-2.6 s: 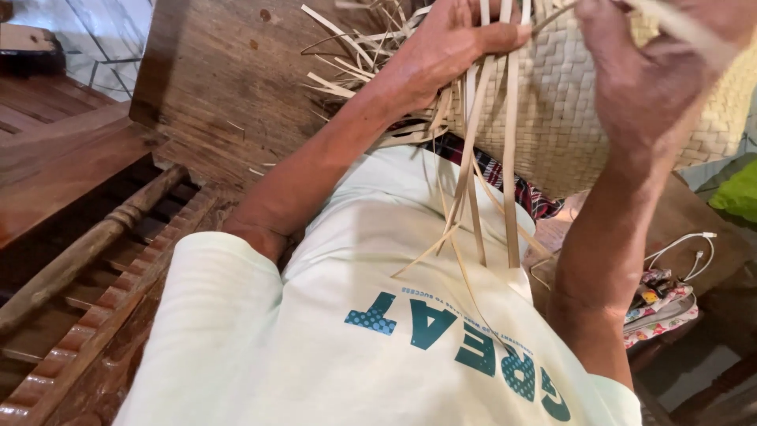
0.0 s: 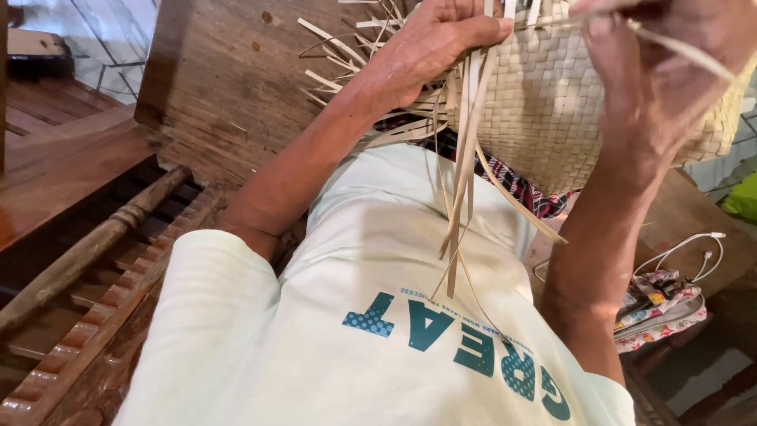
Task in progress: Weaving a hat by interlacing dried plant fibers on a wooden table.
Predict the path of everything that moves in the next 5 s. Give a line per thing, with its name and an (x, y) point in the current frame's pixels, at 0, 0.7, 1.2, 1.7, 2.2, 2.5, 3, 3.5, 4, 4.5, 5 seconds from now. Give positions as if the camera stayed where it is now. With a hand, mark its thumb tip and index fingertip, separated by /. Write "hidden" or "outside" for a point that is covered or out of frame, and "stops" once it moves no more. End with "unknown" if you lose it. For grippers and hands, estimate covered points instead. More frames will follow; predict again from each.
partly woven straw hat with loose fiber strips: (565, 80) (588, 74) (596, 74) (595, 67) (590, 69) (591, 66) (594, 70) (592, 70) (569, 77) (574, 75) (595, 80)
left hand: (513, 26)/(472, 48) (530, 34)/(480, 30) (539, 25)/(526, 15) (546, 40)/(524, 28) (548, 48)/(515, 31) (563, 42)/(507, 43) (559, 57)/(534, 49) (555, 57)/(550, 44) (519, 15)/(491, 48) (484, 50)/(484, 57) (482, 33)/(461, 59)
right hand: (596, 4)/outside (487, 125)/(491, 127) (488, 131)/(497, 144) (555, 146)/(538, 143) (579, 109)/(580, 106) (605, 44)/(597, 50) (604, 29)/(629, 35) unknown

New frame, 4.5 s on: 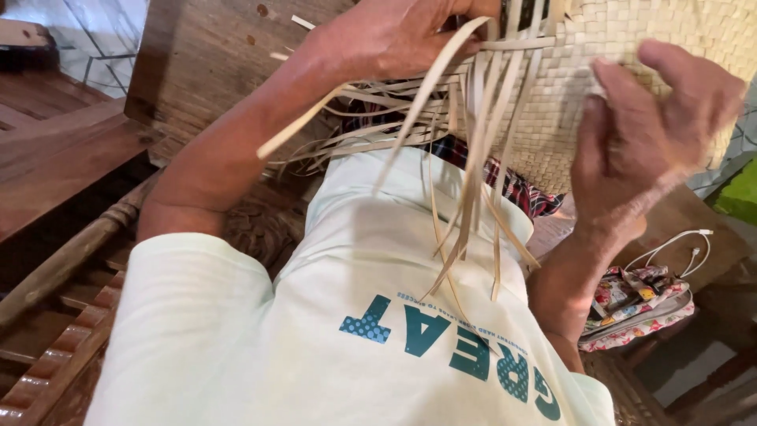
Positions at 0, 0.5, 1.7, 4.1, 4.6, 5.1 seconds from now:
partly woven straw hat with loose fiber strips: (580, 77) (600, 82) (667, 87) outside outside outside
left hand: (488, 50)/(489, 57) (487, 33)/(465, 58) (582, 19)/(604, 3) unknown
right hand: (605, 74)/(610, 58) (651, 151)/outside outside outside (722, 53)/outside (712, 41)/outside

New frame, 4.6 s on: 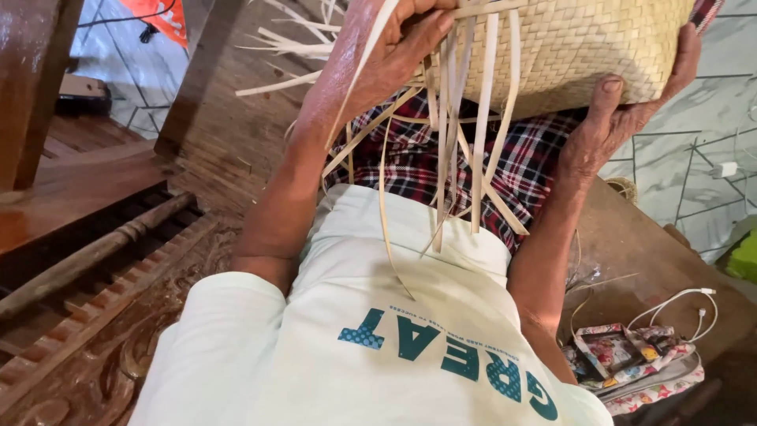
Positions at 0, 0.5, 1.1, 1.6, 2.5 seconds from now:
partly woven straw hat with loose fiber strips: (538, 38) (527, 38) (547, 42) (542, 50) (542, 64)
left hand: (446, 34)/outside (459, 39)/(451, 55) (467, 46)/(462, 63) (468, 49)/(436, 71) (435, 62)/(432, 62)
right hand: (616, 94)/(691, 45) (611, 87)/(679, 29) (602, 87)/(671, 61) (599, 94)/(668, 72) (603, 94)/(672, 75)

